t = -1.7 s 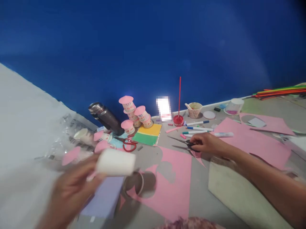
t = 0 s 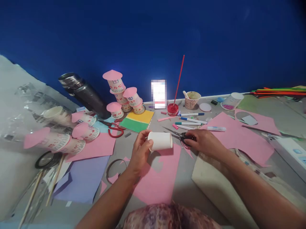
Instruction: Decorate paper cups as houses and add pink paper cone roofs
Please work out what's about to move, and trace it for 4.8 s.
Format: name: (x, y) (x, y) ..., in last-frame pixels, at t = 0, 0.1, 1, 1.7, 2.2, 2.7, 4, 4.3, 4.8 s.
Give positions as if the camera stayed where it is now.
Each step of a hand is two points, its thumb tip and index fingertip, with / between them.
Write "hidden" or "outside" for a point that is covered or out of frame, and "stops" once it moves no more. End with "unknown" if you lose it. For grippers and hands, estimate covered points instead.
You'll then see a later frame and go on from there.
white paper cup: (160, 141) (159, 140) (155, 140) (153, 140) (152, 140) (151, 138) (158, 146) stops
white marker with pink end: hidden hidden hidden hidden hidden (195, 134) (184, 151) (184, 152) (181, 158)
left hand: (153, 139)/(150, 133) (152, 138)/(151, 132) (151, 145)/(160, 131) (147, 144)/(160, 133) (148, 141)/(160, 133) (145, 136)/(157, 135) (154, 141)/(162, 139) stops
right hand: (186, 140)/(187, 143) (186, 141)/(186, 144) (186, 139)/(187, 144) (191, 130)/(190, 135) (190, 129)/(193, 131) (192, 128)/(187, 123) (174, 153)/(171, 151) (174, 155)/(170, 151) (173, 162)/(170, 158)

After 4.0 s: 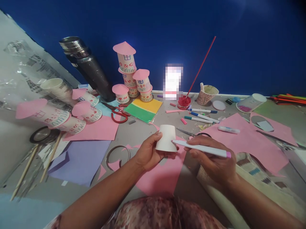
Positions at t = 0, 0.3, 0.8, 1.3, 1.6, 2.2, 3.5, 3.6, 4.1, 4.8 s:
white marker with pink end: (202, 148) (201, 148) (200, 156) (201, 153) (202, 156) (201, 152) (202, 155) (202, 154) (202, 152) (201, 155)
right hand: (188, 148)/(186, 145) (188, 150)/(185, 146) (189, 159)/(187, 153) (189, 155)/(187, 150) (190, 157)/(188, 153) (189, 153)/(186, 149) (190, 155)/(184, 151) (189, 155)/(184, 151) (191, 151)/(186, 150) (189, 155)/(187, 151)

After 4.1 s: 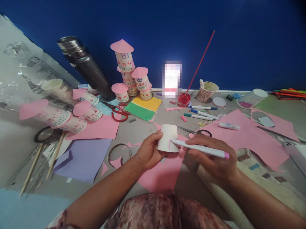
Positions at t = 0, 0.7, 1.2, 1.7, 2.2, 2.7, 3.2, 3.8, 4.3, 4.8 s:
white marker with pink end: (200, 148) (199, 151) (199, 151) (198, 153) (202, 152) (203, 152) (203, 154) (206, 154) (208, 154) (208, 155)
right hand: (189, 148)/(184, 146) (188, 151)/(186, 147) (188, 151)/(185, 148) (188, 154)/(183, 150) (190, 150)/(185, 148) (191, 149)/(186, 148) (190, 151)/(185, 148) (193, 151)/(189, 149) (194, 150)/(190, 149) (193, 152)/(191, 150)

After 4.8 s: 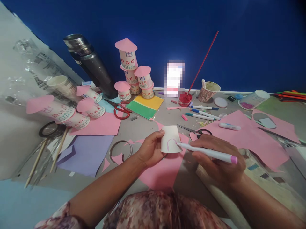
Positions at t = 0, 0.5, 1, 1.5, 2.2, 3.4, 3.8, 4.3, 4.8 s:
left hand: (165, 131)/(174, 131) (165, 131)/(174, 131) (165, 132)/(175, 131) (165, 131)/(174, 131) (169, 134)/(173, 133) (171, 135)/(173, 134) (171, 136)/(173, 133) (171, 136)/(173, 133) (168, 133)/(174, 132)
right hand: (194, 150)/(191, 147) (194, 152)/(190, 151) (194, 153)/(190, 152) (194, 154)/(190, 153) (194, 149)/(190, 148) (194, 152)/(189, 149) (194, 151)/(191, 149) (197, 145)/(194, 147) (197, 145)/(193, 147)

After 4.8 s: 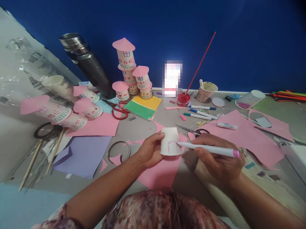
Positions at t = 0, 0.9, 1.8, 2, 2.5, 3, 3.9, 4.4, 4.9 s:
white marker with pink end: (208, 149) (203, 157) (207, 148) (204, 150) (206, 152) stops
right hand: (195, 144)/(191, 147) (191, 158)/(186, 155) (193, 147)/(189, 147) (192, 150)/(188, 150) (192, 151)/(189, 153) (193, 148)/(190, 151) (193, 149)/(190, 148) (192, 151)/(188, 152) (192, 150)/(188, 152)

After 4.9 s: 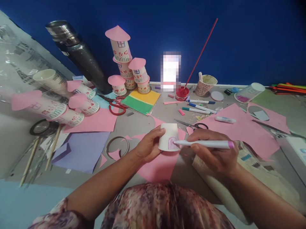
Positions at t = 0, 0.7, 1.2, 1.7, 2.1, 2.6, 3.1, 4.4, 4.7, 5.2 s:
white paper cup: (169, 137) (170, 139) (169, 137) (168, 137) (168, 138) (169, 138) (167, 136) (161, 130) stops
white marker with pink end: (204, 144) (207, 141) (207, 144) (203, 145) (201, 147) (201, 144) (201, 144) (220, 101) (231, 107) (217, 122)
left hand: (166, 129)/(169, 129) (167, 130)/(171, 129) (166, 129)/(170, 128) (167, 130)/(170, 129) (168, 130)/(170, 129) (169, 130)/(169, 131) (164, 127)/(168, 127) (157, 121)/(163, 121) (158, 120)/(162, 121) (159, 120)/(161, 118)
right hand: (190, 144)/(186, 145) (192, 141)/(189, 144) (191, 144)/(189, 148) (190, 144)/(186, 143) (188, 146)/(184, 147) (188, 144)/(185, 146) (188, 142)/(186, 146) (219, 103)/(218, 101) (230, 107)/(227, 105) (220, 123)/(215, 122)

